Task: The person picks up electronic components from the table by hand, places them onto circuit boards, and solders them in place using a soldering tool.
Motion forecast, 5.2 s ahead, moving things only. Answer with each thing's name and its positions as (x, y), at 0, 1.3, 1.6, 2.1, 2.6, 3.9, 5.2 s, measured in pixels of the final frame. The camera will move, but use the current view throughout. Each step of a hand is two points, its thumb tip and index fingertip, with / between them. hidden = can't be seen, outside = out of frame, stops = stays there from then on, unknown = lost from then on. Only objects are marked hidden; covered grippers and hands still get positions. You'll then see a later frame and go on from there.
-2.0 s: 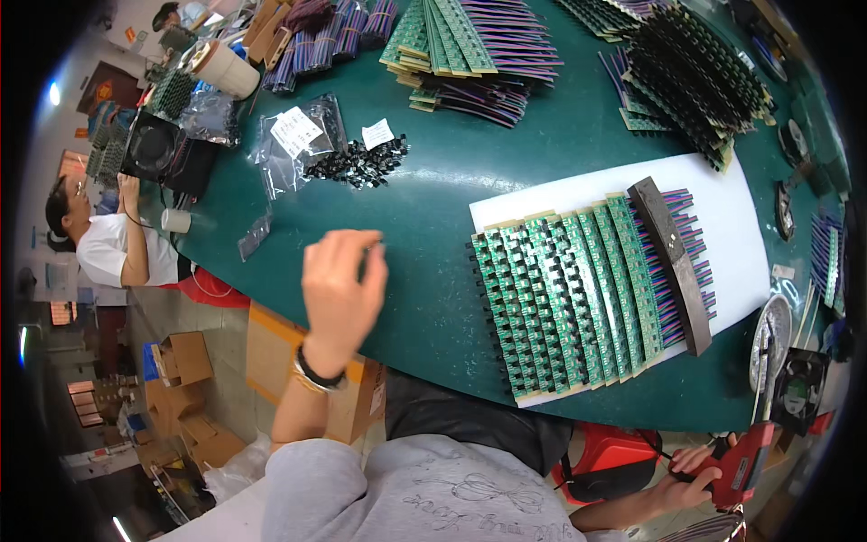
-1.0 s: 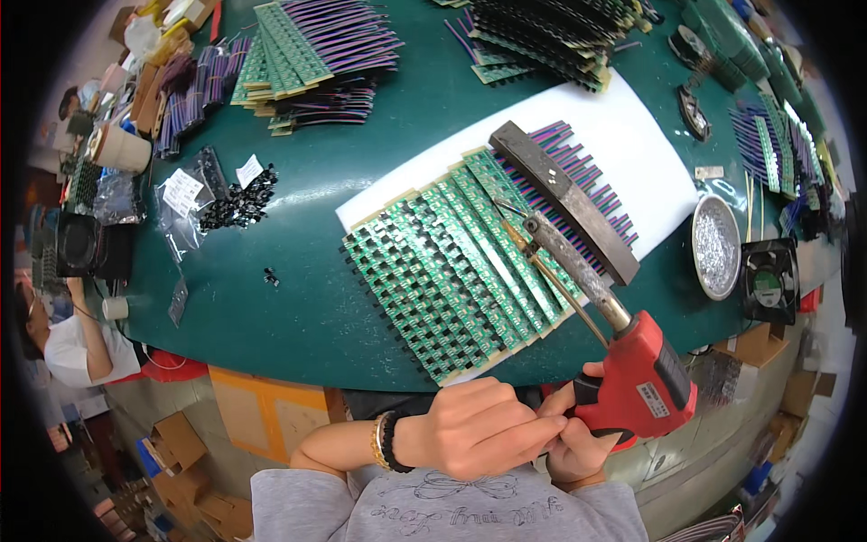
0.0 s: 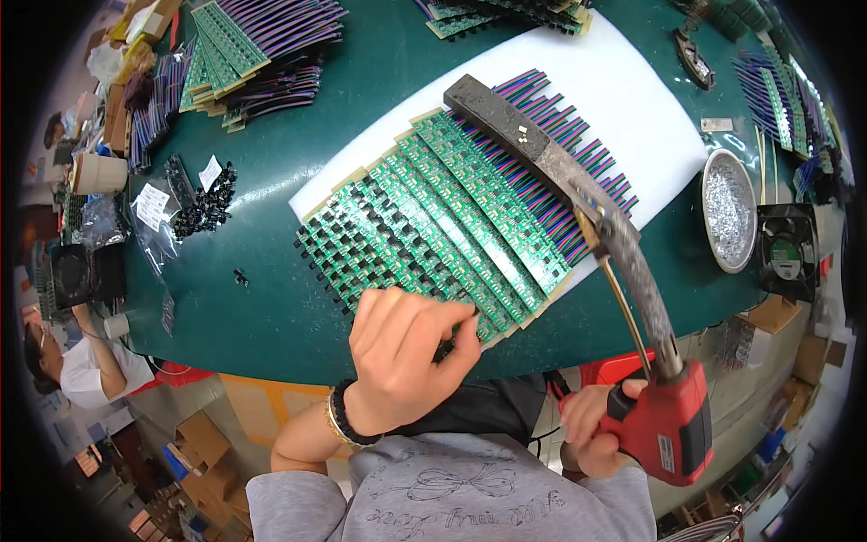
red soldering gun: (673, 393) (635, 418) (629, 411) (656, 406) (708, 351) (680, 348) (625, 344)
left hand: (463, 324)/(467, 317) (458, 314)/(464, 307) (459, 316)/(459, 318) (462, 310)/(466, 307) (421, 311)/(412, 308) (250, 287)/(252, 285) (498, 428)/(523, 407)
right hand: (587, 459)/(617, 371) (613, 458)/(614, 400) (621, 454)/(627, 404) (668, 454)/(615, 401) (684, 414)/(667, 331) (647, 410)/(637, 341) (532, 413)/(574, 345)

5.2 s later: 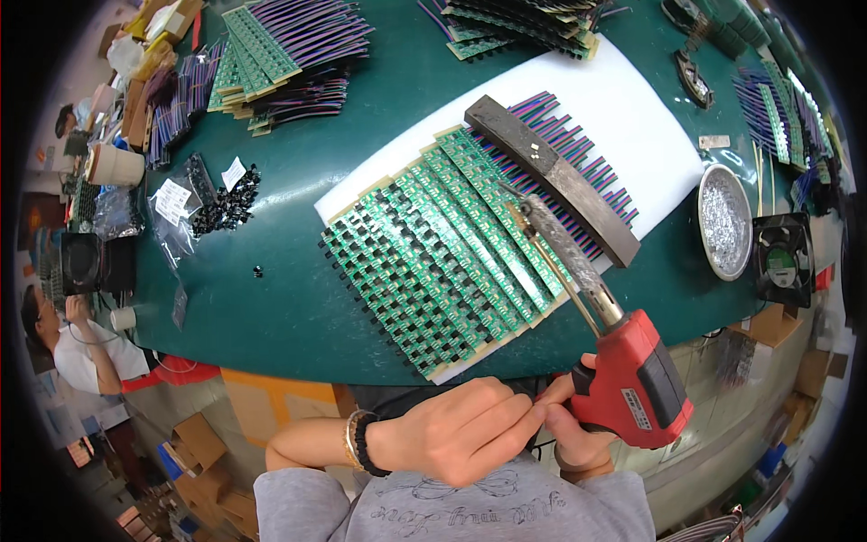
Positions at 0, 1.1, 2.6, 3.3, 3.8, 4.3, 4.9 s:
red soldering gun: (626, 347) (669, 420) (638, 427) (650, 417) (668, 378) (657, 400) (654, 372)
left hand: (506, 425)/(531, 403) (478, 327)/(483, 321) (477, 327)/(485, 320) (478, 323)/(486, 320) (255, 284)/(239, 263) (246, 265)/(245, 261) (547, 417)/(565, 407)
right hand: (537, 413)/(578, 348) (636, 464)/(630, 396) (648, 467)/(635, 411) (665, 451)/(619, 414) (650, 438)/(632, 373) (631, 469)/(622, 388) (565, 409)/(565, 404)

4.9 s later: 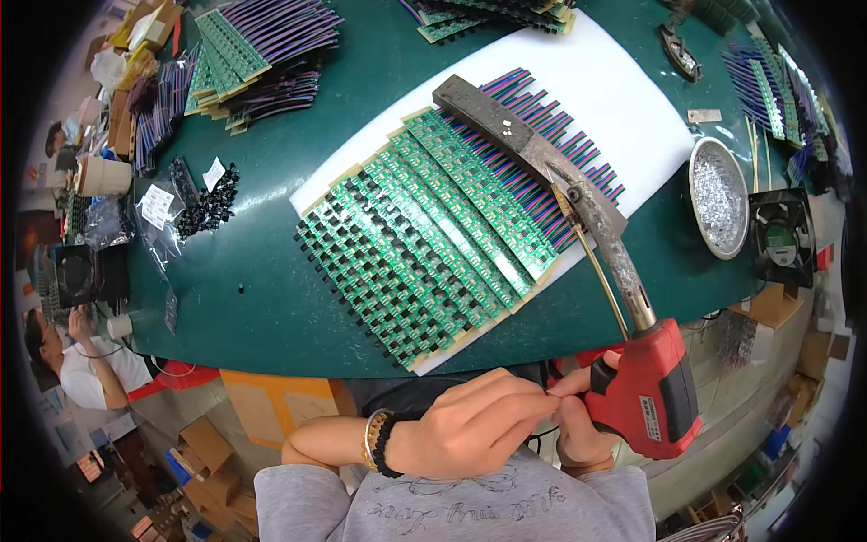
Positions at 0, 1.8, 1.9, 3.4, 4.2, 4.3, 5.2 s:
red soldering gun: (649, 358) (628, 416) (628, 416) (747, 398) (729, 328) (722, 331) (617, 313)
left hand: (535, 407)/(553, 397) (465, 326)/(467, 324) (464, 326)/(468, 322) (467, 322)/(469, 326) (250, 290)/(244, 285) (249, 290)/(243, 287) (487, 400)/(509, 369)
right hand: (556, 399)/(554, 393) (617, 487)/(615, 431) (617, 484)/(618, 425) (703, 404)/(731, 355) (689, 365)/(705, 313) (681, 371)/(698, 314) (524, 375)/(568, 310)

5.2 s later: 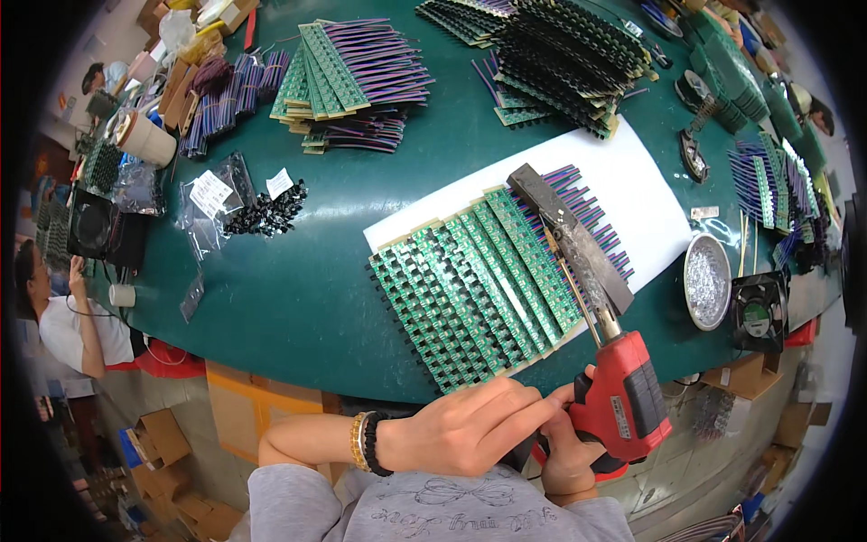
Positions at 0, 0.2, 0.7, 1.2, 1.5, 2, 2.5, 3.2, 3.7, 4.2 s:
red soldering gun: (619, 364) (618, 354) (613, 326) (641, 345) (621, 347) (604, 341) (598, 352) (596, 339) (611, 344) (655, 327)
left hand: (517, 424)/(543, 396) (524, 417)/(557, 379) (512, 405)/(536, 375) (447, 254)/(451, 244) (447, 242)/(446, 232) (448, 243)/(447, 233) (448, 243)/(447, 233) (448, 241)/(445, 234) (447, 240)/(448, 231) (458, 228)/(454, 222)
right hand: (540, 410)/(581, 361) (542, 406)/(580, 356) (546, 390)/(579, 333) (607, 395)/(615, 340) (618, 410)/(596, 354) (610, 401)/(586, 363) (597, 410)/(583, 373) (596, 387)/(589, 357) (609, 400)/(594, 360) (637, 398)/(619, 328)

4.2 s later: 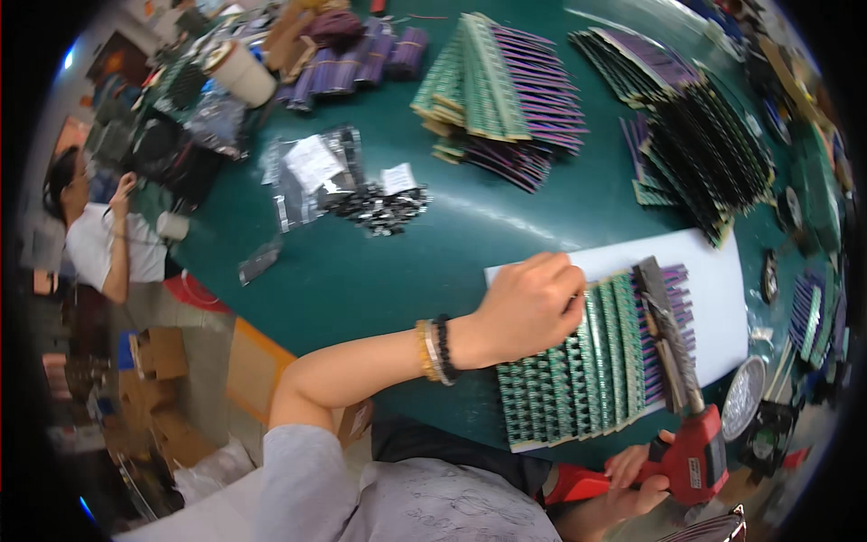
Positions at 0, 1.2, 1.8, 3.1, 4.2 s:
red soldering gun: (696, 434) (690, 444) (683, 439) (677, 428) (648, 441)
small black component: hidden hidden (401, 240) hidden (578, 310)
left hand: (574, 294)/(575, 289) (387, 233)/(390, 225) (395, 249)/(393, 242) (568, 476)/(591, 464) (560, 313)/(568, 308)
right hand: (663, 489)/(667, 423) (653, 483)/(663, 435) (647, 478)/(656, 433) (590, 468)/(643, 427) (636, 502)/(626, 447)

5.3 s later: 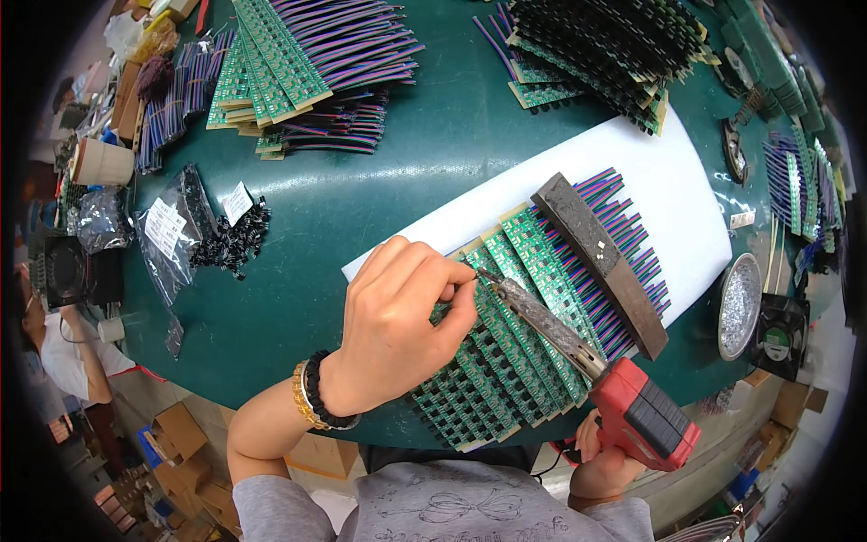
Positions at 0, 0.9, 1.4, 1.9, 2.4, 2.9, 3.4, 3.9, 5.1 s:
red soldering gun: (620, 388) (641, 393) (669, 386) (652, 388) (636, 392) (642, 388) (632, 415) (618, 405) (622, 406)
small black component: hidden hidden (244, 275) hidden hidden hidden (483, 292) (484, 292) hidden
left hand: (457, 285)/(458, 286) (461, 280)/(461, 281) (247, 282)/(242, 272) (402, 403)/(406, 391) (524, 477)/(550, 452) (499, 392)/(511, 393) (463, 298)/(468, 298) (465, 301)/(467, 301) unknown
right hand: (624, 447)/(599, 422) (629, 469)/(619, 388) (650, 461)/(640, 380) (585, 438)/(618, 383) (555, 449)/(593, 391) (569, 444)/(603, 389) (617, 479)/(590, 453) (612, 464)/(592, 435) (618, 438)/(599, 437)

